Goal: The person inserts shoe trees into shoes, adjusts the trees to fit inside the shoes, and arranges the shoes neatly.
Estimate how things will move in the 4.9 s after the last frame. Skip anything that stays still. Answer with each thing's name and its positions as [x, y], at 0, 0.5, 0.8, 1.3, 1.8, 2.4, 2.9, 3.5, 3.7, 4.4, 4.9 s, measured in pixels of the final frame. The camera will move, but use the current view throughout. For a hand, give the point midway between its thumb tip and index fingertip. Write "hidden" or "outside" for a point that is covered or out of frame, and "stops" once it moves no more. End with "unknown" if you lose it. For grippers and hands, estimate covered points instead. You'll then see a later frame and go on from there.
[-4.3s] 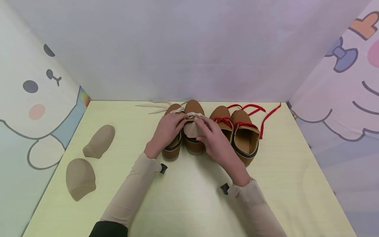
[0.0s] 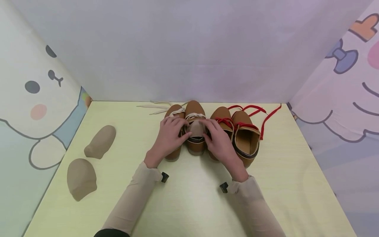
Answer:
left hand: [190, 131] [190, 130] [189, 131] [189, 131] [189, 131] [190, 132] [190, 134] [190, 135] [190, 135] [192, 125] [190, 123]

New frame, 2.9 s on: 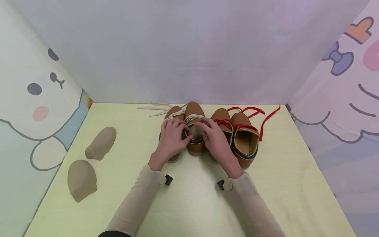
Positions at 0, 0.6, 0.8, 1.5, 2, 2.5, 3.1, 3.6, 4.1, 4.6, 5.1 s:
left hand: [190, 135] [190, 136] [190, 136] [191, 126] stops
right hand: [198, 130] [198, 132] [200, 133] [199, 126] [197, 126] [195, 125] [196, 125] [196, 124] [196, 123] stops

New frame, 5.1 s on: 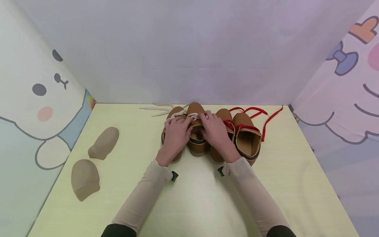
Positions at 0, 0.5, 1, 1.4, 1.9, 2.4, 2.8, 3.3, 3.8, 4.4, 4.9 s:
left hand: [193, 126] [193, 123] [192, 123] [192, 122] [192, 126] [177, 128] [164, 129] [145, 133] [132, 137] [116, 139] [102, 140]
right hand: [200, 122] [202, 122] [202, 122] [203, 122] [204, 122] [208, 125] [213, 130] [217, 131] [223, 132] [226, 132] [227, 131]

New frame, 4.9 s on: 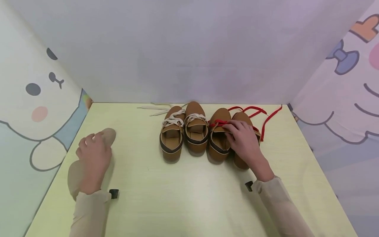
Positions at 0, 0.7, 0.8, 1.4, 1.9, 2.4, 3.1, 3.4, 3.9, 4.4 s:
beige shoe tree: [103, 140] [105, 140] [105, 140] [105, 141] [109, 141] [115, 138] [128, 137] [133, 137] [139, 136] [150, 137]
left hand: [99, 141] [95, 145] [96, 146] [95, 145] [99, 147] [106, 145] [123, 143] [130, 143] [141, 141] [155, 142]

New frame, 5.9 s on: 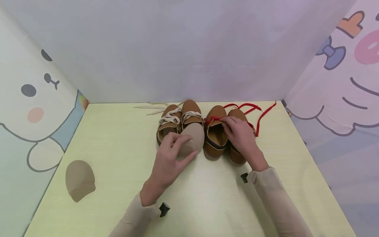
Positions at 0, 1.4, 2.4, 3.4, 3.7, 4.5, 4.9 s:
beige shoe tree: [191, 140] [213, 141] [220, 138] stops
left hand: [195, 148] [222, 145] [229, 136] [229, 135] [230, 135] [215, 138] [215, 138]

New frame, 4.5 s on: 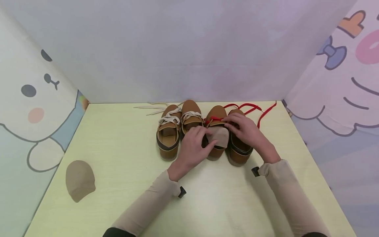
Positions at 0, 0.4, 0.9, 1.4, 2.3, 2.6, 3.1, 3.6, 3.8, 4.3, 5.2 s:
left hand: [215, 139] [215, 138] [215, 138] [215, 136] [215, 136] [215, 136] [216, 137] [219, 134] [221, 134] stops

